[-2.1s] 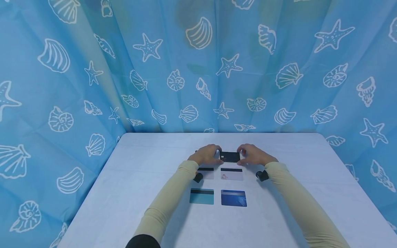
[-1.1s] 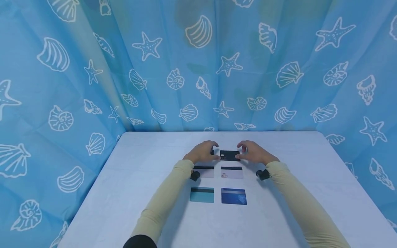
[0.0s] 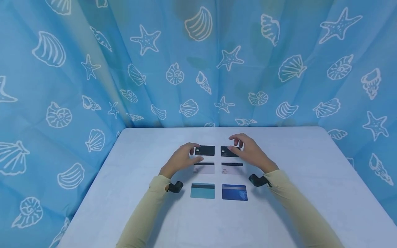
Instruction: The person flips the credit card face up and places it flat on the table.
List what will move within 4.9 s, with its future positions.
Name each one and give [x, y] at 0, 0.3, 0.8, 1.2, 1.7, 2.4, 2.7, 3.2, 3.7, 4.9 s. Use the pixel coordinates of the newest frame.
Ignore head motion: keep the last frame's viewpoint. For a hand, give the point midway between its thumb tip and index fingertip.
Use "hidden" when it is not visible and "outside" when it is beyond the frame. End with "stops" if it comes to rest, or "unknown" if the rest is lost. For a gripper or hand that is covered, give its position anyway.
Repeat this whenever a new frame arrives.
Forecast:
left hand: [204, 151] [202, 155] [201, 159] [200, 162] [199, 164] stops
right hand: [230, 143] [224, 144] [219, 149] [214, 156] [213, 163] [213, 166] stops

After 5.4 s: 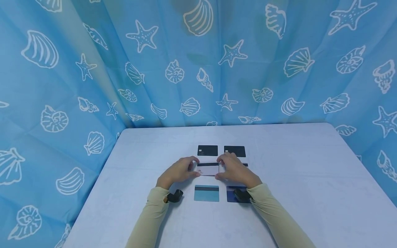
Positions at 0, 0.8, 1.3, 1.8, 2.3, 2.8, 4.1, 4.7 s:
left hand: [203, 167] [208, 164] [211, 165] [213, 165] stops

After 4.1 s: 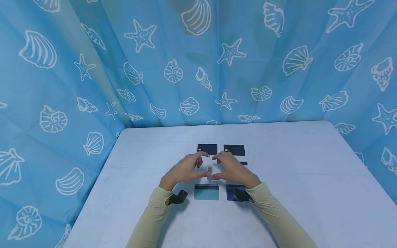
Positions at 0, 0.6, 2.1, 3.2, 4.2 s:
left hand: [212, 164] [214, 163] [207, 159] [202, 161] [202, 164]

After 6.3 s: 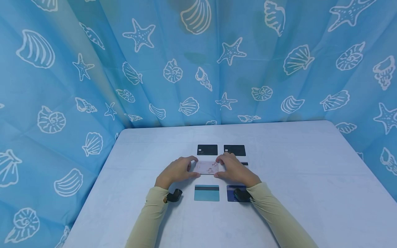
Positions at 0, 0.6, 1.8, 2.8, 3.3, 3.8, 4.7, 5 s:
pink credit card: [246, 165] [246, 165] [246, 165] [246, 165] [246, 165] [246, 165] [246, 165] [241, 175]
left hand: [202, 166] [202, 166] [202, 166] [206, 157] [219, 154] [227, 159] [229, 165] [230, 165]
right hand: [217, 167] [217, 167] [217, 167] [228, 150] [236, 146] [241, 151] [242, 164] [243, 166]

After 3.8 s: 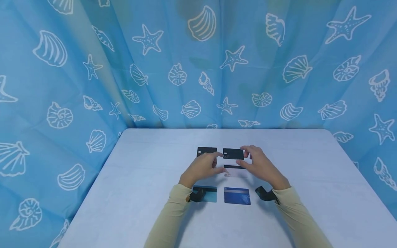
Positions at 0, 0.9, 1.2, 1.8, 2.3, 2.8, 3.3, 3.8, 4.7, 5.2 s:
pink credit card: [235, 172] [235, 172] [239, 167] [242, 167] [243, 167] [244, 166] [245, 167] [245, 165] [247, 162] [247, 161]
left hand: [226, 161] [228, 167] [229, 167] [229, 169] [229, 169] [229, 168] [229, 169] [230, 169] [233, 167] [237, 168]
right hand: [240, 154] [241, 167] [242, 169] [244, 172] [244, 171] [245, 171] [245, 172] [245, 171] [245, 167] [243, 167]

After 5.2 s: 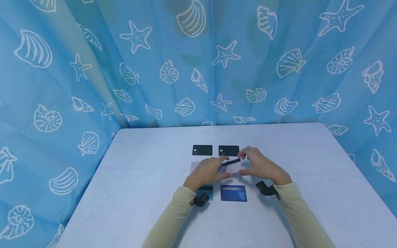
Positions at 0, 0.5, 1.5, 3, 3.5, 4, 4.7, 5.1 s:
right hand: [239, 164] [237, 164] [235, 164] [236, 167] [234, 167] stops

